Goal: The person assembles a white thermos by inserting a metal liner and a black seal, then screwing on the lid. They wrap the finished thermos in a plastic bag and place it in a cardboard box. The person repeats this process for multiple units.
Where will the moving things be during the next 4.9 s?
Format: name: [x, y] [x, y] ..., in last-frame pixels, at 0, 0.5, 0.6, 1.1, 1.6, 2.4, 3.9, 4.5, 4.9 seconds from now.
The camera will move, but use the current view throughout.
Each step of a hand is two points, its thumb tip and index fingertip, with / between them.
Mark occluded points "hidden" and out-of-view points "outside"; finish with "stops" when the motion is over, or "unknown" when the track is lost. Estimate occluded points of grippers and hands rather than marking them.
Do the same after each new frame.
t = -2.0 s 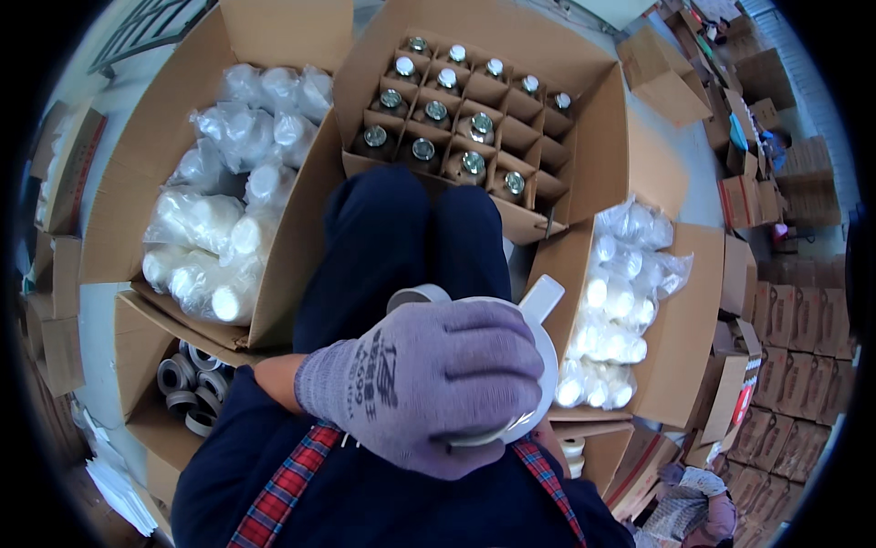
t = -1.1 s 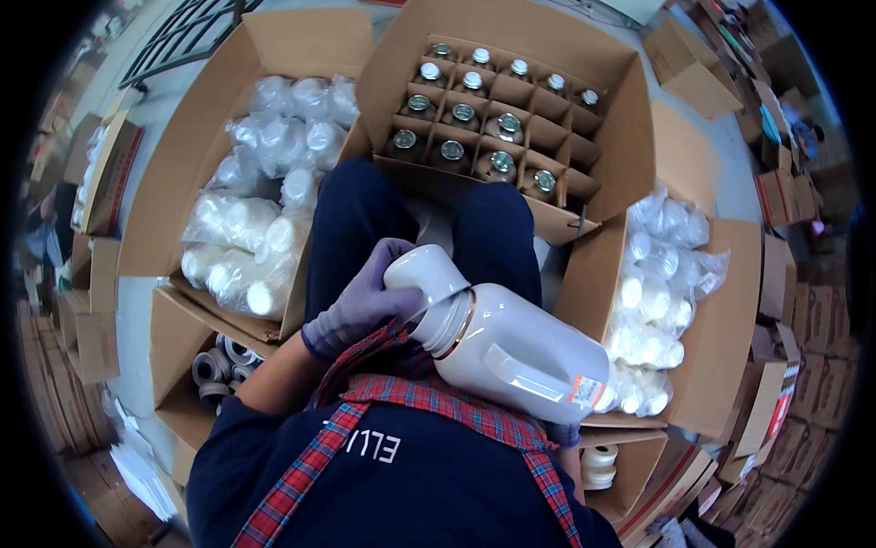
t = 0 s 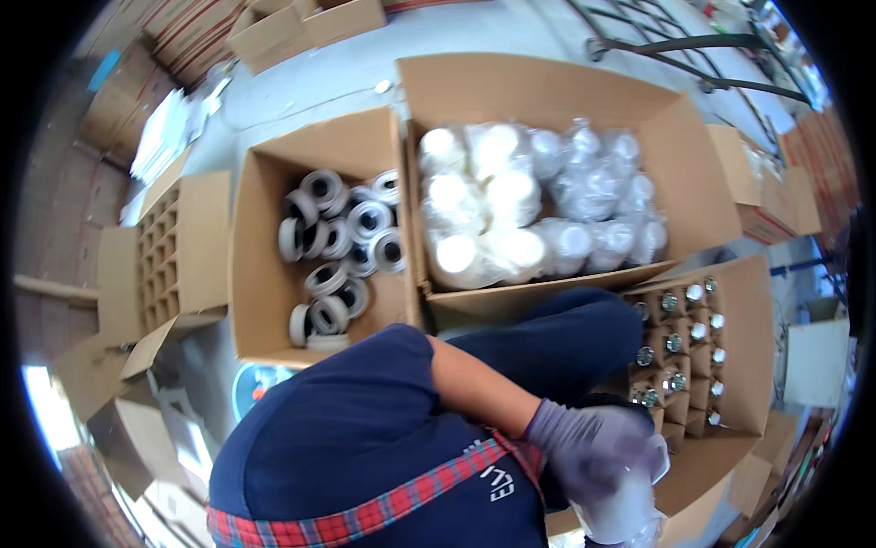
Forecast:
white thermos with handle: [619, 496] [617, 493] [617, 492] [597, 473] [614, 463] [614, 463] [614, 463] [606, 454] [616, 460]
white threaded base with black center: [326, 279] [326, 279] [326, 279] [337, 287] [593, 330] [744, 460] [684, 448] [663, 437] [671, 442]
left hand: [611, 487]/[642, 472] [577, 489]/[588, 483] [529, 509]/[544, 504] [332, 280]/[320, 287] [542, 371]/[563, 287] [707, 470]/[747, 416] [669, 435]/[696, 425] [651, 403]/[655, 398] [680, 386]/[686, 385]
right hand: [631, 486]/[647, 468] [677, 498]/[682, 492] [685, 490]/[701, 473] [674, 446]/[687, 430] [566, 417]/[593, 371] [721, 461]/[746, 456] [687, 483]/[706, 447] [672, 496]/[689, 470] [677, 483]/[695, 465]

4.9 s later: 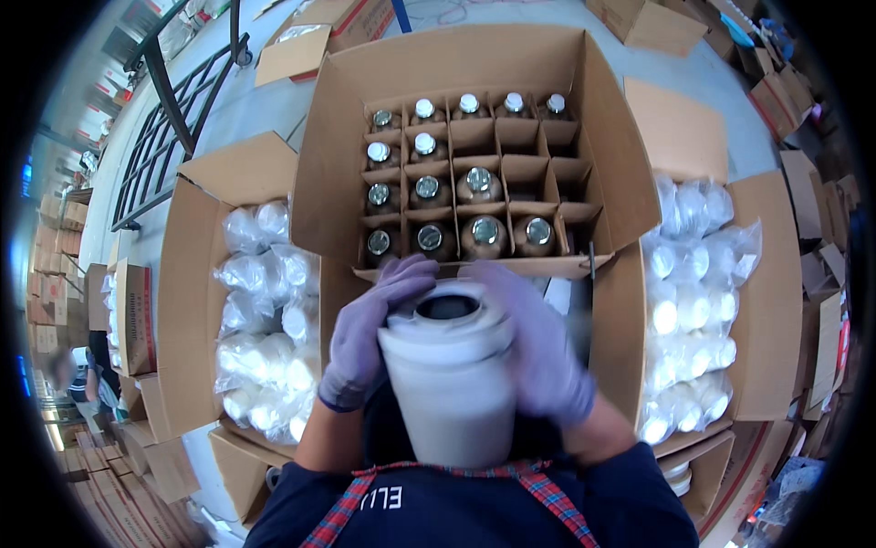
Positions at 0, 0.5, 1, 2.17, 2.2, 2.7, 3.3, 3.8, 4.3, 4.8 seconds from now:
white thermos with handle: [454, 397] [445, 398] [445, 405] [458, 399] [466, 397] [465, 398] [475, 419] [457, 470] [480, 463] [482, 474]
white threaded base with black center: [446, 318] [444, 319] [438, 335] [450, 329] [465, 318] [473, 329] [494, 399] [506, 500] [548, 501] [549, 495]
two-pronged metal tool: [591, 258] [591, 258] [591, 258] [591, 258] [591, 258] [591, 258] [594, 245] [495, 532] [517, 540] [541, 507]
left hand: [380, 284]/[402, 249] [404, 284]/[435, 262] [399, 332]/[428, 343] [406, 323]/[438, 318] [414, 333]/[443, 316] [425, 357]/[455, 331] [433, 351]/[447, 355] [528, 468]/[525, 464] [547, 465]/[548, 460] [518, 413]/[498, 414]
right hand: [507, 335]/[505, 271] [499, 432]/[474, 312] [461, 397]/[452, 326] [475, 349]/[492, 306] [486, 337]/[488, 297] [509, 322]/[489, 294] [588, 239]/[596, 240] outside outside [532, 545]/[515, 546]

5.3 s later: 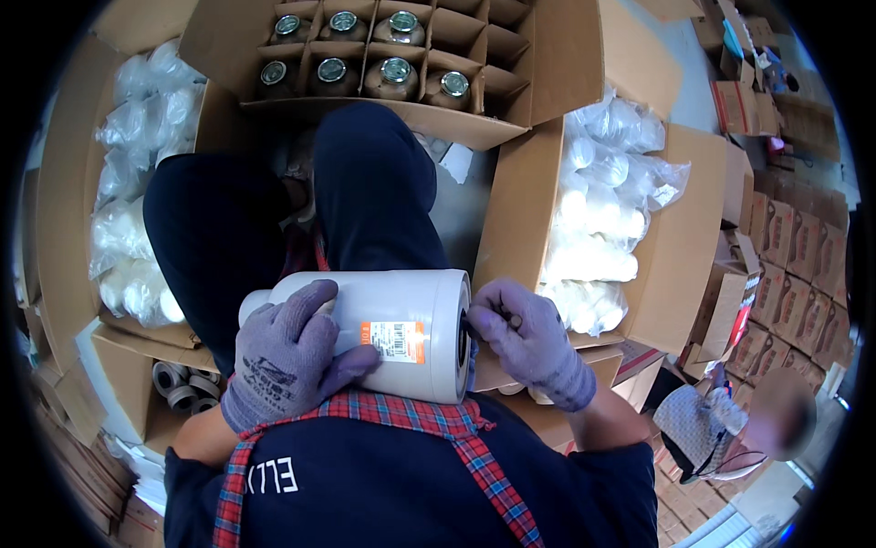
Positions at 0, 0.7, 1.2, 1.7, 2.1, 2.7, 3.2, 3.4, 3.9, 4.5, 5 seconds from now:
white thermos with handle: [367, 333] [294, 204] [388, 232] [371, 232] [306, 231] [329, 235] [329, 235] [329, 235] [329, 235] [335, 259] [195, 334]
white threaded base with black center: [456, 337] [259, 101] hidden hidden hidden hidden hidden hidden hidden hidden hidden
two-pronged metal tool: [482, 321] [517, 104] hidden hidden hidden hidden hidden hidden [504, 111] stops
clear plastic bag: hidden hidden [57, 273] [107, 180] [73, 138] [136, 61] outside outside outside [338, 203] [180, 352]
left hand: [374, 357]/[322, 332] [247, 324]/[261, 284] [371, 289]/[322, 245] [132, 166]/[100, 158] [99, 115]/[104, 103] [156, 91]/[100, 60] [155, 38]/outside unknown
right hand: [475, 318]/[478, 315] [510, 101]/[514, 96] [582, 165]/[574, 81] [433, 73]/[427, 49] [331, 31]/outside outside [263, 26]/outside outside [438, 28]/[444, 6] [420, 323]/[407, 300] [436, 325]/[422, 304]

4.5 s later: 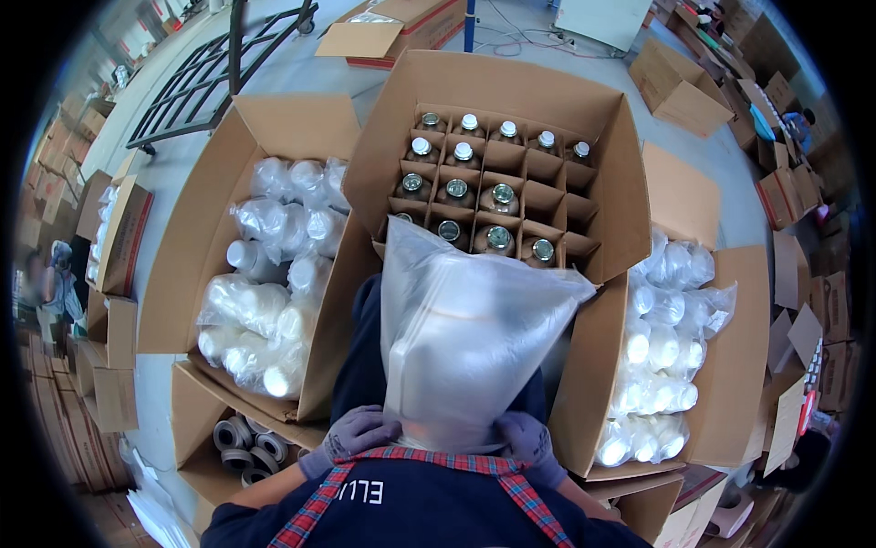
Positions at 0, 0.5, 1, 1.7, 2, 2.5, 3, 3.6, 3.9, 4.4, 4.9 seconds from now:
white thermos with handle: [449, 377] [332, 399] [230, 265] [263, 286] [277, 270] [282, 224] stops
clear plastic bag: [463, 336] [328, 402] [224, 270] [261, 289] [276, 270] [282, 224] stops
white thermos with handle: [250, 259] [250, 259] [250, 259] [250, 259] [250, 259] [248, 268] [207, 219] [454, 307] [483, 236] [463, 261] [476, 364]
shiny silver thermos liner: [463, 155] [463, 155] [463, 155] [463, 155] [463, 155] [463, 155] [463, 155] [463, 155] [460, 156] [443, 136] [471, 287]
left hand: [384, 445]/[392, 430] [322, 426]/[326, 397] [255, 284]/[250, 289] [283, 309]/[276, 313] [304, 278]/[307, 283] [240, 286]/[233, 286] [202, 259]/[201, 247] [414, 264]/[422, 248] [445, 263]/[456, 276] [393, 135]/[453, 132] [444, 371]/[420, 286]
right hand: [502, 440]/[495, 420] [514, 444]/[505, 426] [481, 391]/[472, 374] [490, 362]/[480, 345] [489, 356]/[481, 342] [507, 347]/[501, 343] [497, 336]/[488, 333] [488, 287]/[482, 290] [455, 153]/[460, 137] [467, 205]/[466, 142] [475, 296]/[459, 269]

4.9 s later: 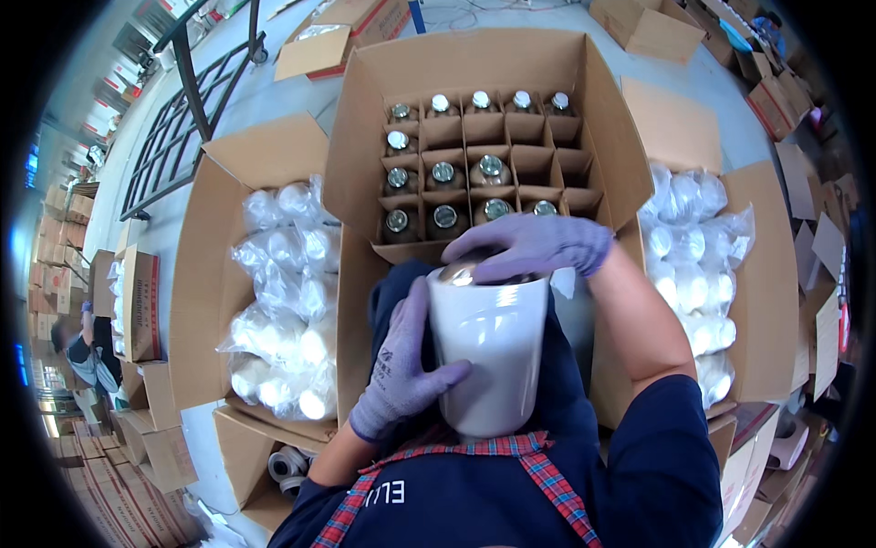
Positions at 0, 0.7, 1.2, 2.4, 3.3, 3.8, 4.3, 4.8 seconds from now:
white thermos with handle: [486, 356] [538, 414] [537, 412] [529, 363] [488, 345] [481, 356] stops
white threaded base with black center: hidden hidden hidden hidden [402, 494] [330, 407] [390, 199] [410, 177]
left hand: [463, 364]/[419, 283] [450, 452]/[463, 374] [520, 465]/[528, 399] [454, 446]/[439, 406] [398, 482]/[385, 473] [363, 465]/[294, 455] [412, 267]/[379, 182] [437, 231]/[395, 155]
right hand: [476, 281]/[456, 255] [610, 422]/[606, 399] [534, 379]/[545, 327] [656, 293]/[633, 266] [496, 258]/[486, 220] [348, 374]/[336, 302] [455, 241]/[438, 148] [451, 201]/[447, 111]

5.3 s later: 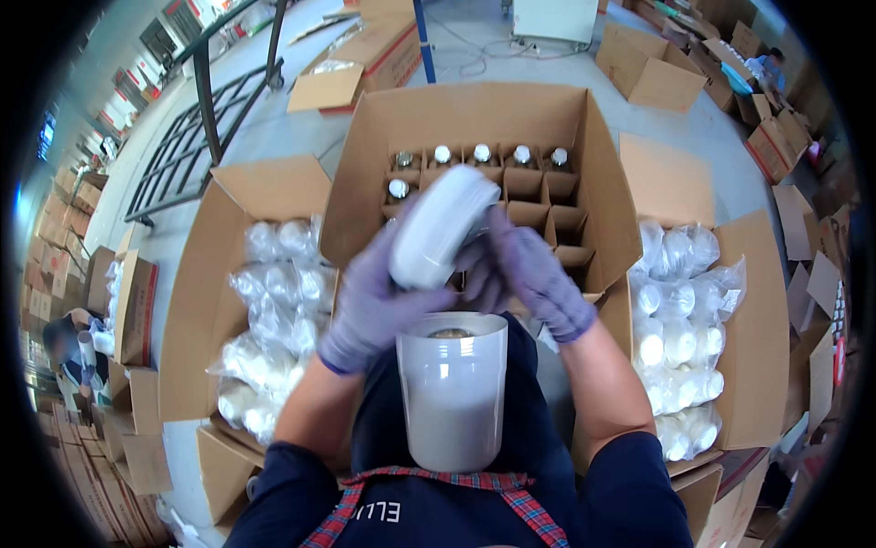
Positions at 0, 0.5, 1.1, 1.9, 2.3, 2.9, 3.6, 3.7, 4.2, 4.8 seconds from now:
two-pronged metal tool: hidden [578, 288] [578, 288] [578, 288] [578, 288] [578, 288] [505, 491] [509, 492] [540, 488] [786, 402]
white thermos with handle: [453, 393] [460, 382] [453, 375] [458, 376] [452, 386] [450, 434] [447, 472] [446, 472] [472, 478] [473, 455]
white threaded base with black center: [443, 229] [460, 315] [453, 314] [459, 319] [457, 325] [460, 426] [495, 488] [498, 490] [527, 491] [540, 460]
left hand: [448, 294]/[420, 200] [407, 327]/[445, 299] [422, 289]/[445, 277] [424, 303]/[442, 282] [423, 309]/[461, 286] [391, 414]/[400, 414] [498, 413]/[498, 416] [499, 414]/[498, 417] [462, 427]/[449, 427] [447, 494]/[412, 476]
right hand: [474, 240]/[473, 269] [518, 316]/[480, 292] [467, 370]/[475, 300] [462, 401]/[466, 321] [483, 358]/[481, 306] [500, 373]/[492, 331] [532, 518]/[512, 509] [532, 522]/[512, 512] [544, 505]/[535, 494] [697, 415]/[694, 398]

